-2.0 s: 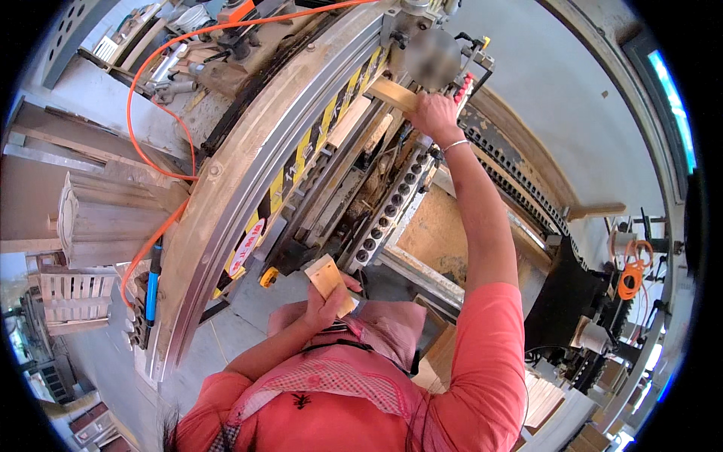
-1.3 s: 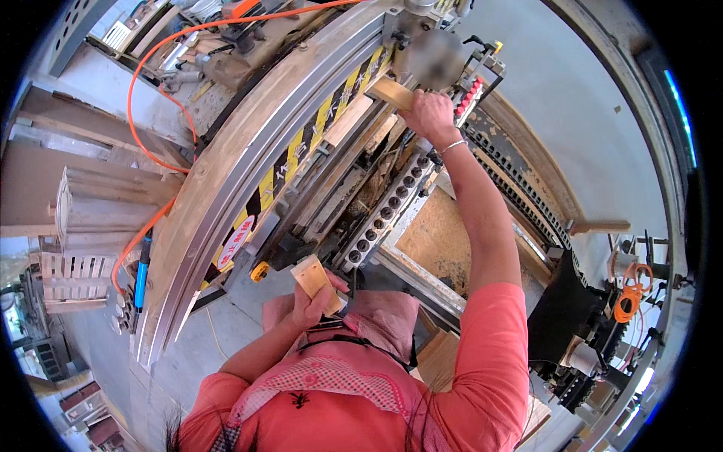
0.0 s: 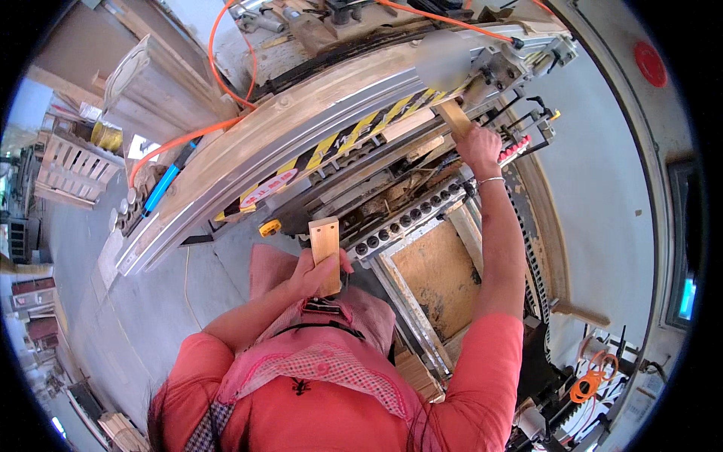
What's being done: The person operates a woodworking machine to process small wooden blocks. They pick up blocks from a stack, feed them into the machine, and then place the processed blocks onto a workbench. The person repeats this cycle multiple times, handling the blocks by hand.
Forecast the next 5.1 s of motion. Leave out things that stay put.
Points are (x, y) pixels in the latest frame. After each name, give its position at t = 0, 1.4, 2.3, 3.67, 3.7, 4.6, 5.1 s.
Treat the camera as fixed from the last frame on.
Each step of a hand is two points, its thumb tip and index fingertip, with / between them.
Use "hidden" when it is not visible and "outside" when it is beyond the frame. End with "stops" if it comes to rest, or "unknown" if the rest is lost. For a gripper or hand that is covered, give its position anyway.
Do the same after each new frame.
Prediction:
right hand: (455, 137)/(472, 135) (464, 137)/(472, 135) (459, 135)/(467, 132) (454, 138)/(462, 137) stops

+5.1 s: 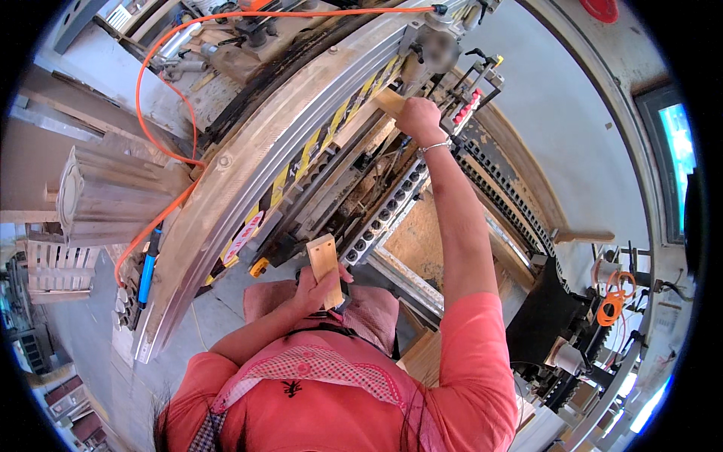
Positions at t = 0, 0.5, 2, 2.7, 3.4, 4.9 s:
wooden block with drilled holes: (324, 270) (334, 267) (334, 269) (284, 324) (122, 374) (135, 322)
plain flat wooden slat: (395, 106) (394, 106) (392, 105) (403, 99) (431, 121) (431, 121)
left hand: (334, 271)/(344, 275) (334, 270)/(340, 266) (333, 272)/(335, 259) (320, 294)/(329, 283) (140, 346)/(145, 344) (154, 315)/(158, 309)
right hand: (403, 117)/(409, 116) (403, 118)/(408, 116) (402, 117)/(406, 114) (401, 113)/(415, 107) (388, 230)/(406, 210) (362, 351)/(369, 343)

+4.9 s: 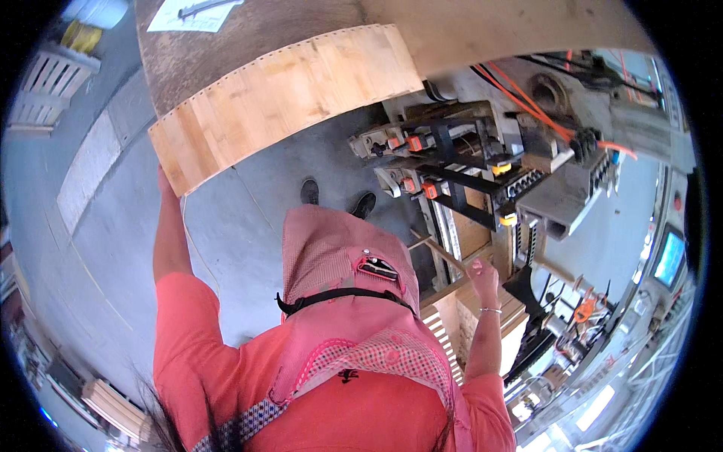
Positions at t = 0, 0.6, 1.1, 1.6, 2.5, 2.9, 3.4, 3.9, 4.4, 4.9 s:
left hand: (165, 162)/(173, 155) (211, 228)/(213, 230) (288, 215)/(286, 212) (330, 236)/(327, 230) (326, 219)/(318, 207) (324, 227)/(319, 211) (369, 158)/(356, 140) (361, 155)/(357, 139) stops
right hand: (469, 269)/(475, 264) (433, 280)/(441, 272) (425, 298)/(430, 291) (389, 307)/(393, 303) (339, 309)/(349, 302) (334, 310)/(348, 304) (330, 312)/(344, 306) stops

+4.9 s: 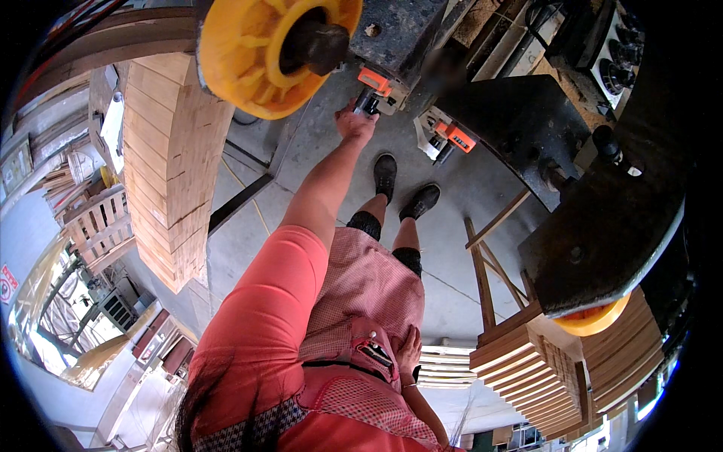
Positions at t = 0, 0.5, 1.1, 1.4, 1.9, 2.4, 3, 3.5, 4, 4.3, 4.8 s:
left hand: (376, 119)/(359, 106) (375, 119)/(359, 105) (376, 120)/(357, 105) (380, 134)/(354, 112) (379, 216)/(379, 189) (588, 353)/(609, 345) (650, 276)/(668, 198) unknown
right hand: (392, 340)/(413, 328) (392, 341)/(412, 329) (391, 340)/(411, 327) (395, 335)/(417, 322) (433, 321)/(447, 314) unknown

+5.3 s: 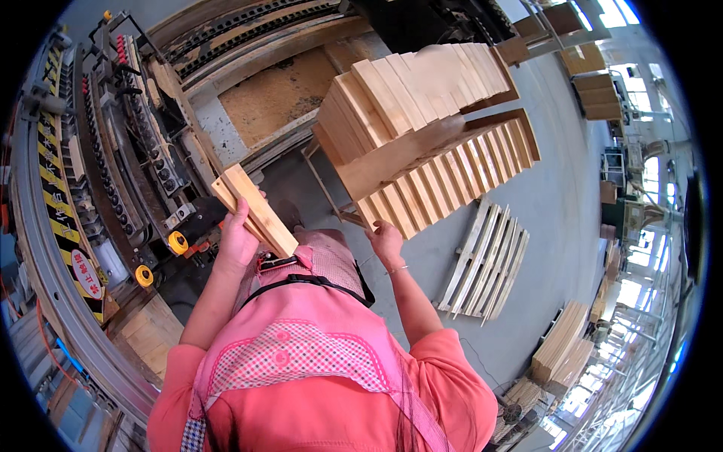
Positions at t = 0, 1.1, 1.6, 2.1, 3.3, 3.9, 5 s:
plain flat wooden slat: (261, 210) (236, 233) (211, 243) (144, 207) (85, 120) stops
wooden block with drilled holes: (247, 218) (224, 249) (201, 258) (140, 226) (144, 222) (143, 216) (150, 228)
plain wooden block: (368, 216) (368, 218) (219, 247) (145, 203) (88, 122) stops
left hand: (239, 197)/(253, 189) (220, 220)/(232, 206) (225, 236)/(225, 215) (162, 199)/(158, 188) (152, 210)/(156, 203) (154, 204)/(153, 198) (164, 218)/(164, 216)
right hand: (364, 231)/(374, 225) (375, 231)/(382, 225) (245, 253)/(245, 220) (184, 216)/(174, 188) (102, 112)/(101, 100) (97, 115)/(101, 98) (97, 119)/(100, 102)

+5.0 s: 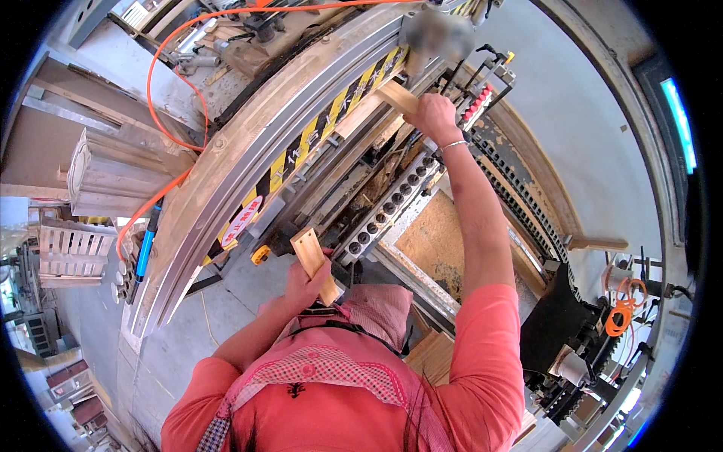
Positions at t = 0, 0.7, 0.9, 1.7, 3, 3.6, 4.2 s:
plain flat wooden slat: (402, 101) (401, 99) (401, 99) (403, 100) (412, 97) (417, 98) (410, 97)
wooden block with drilled holes: (315, 266) (316, 266) (316, 266) (320, 266) (335, 264) stops
plain wooden block: (400, 104) (398, 103) (399, 102) (401, 103) (411, 101) (416, 101) (410, 101)
left hand: (326, 264)/(327, 257) (327, 263)/(327, 257) (327, 264)/(328, 256) (330, 267)/(331, 258) (345, 276)/(343, 258) stops

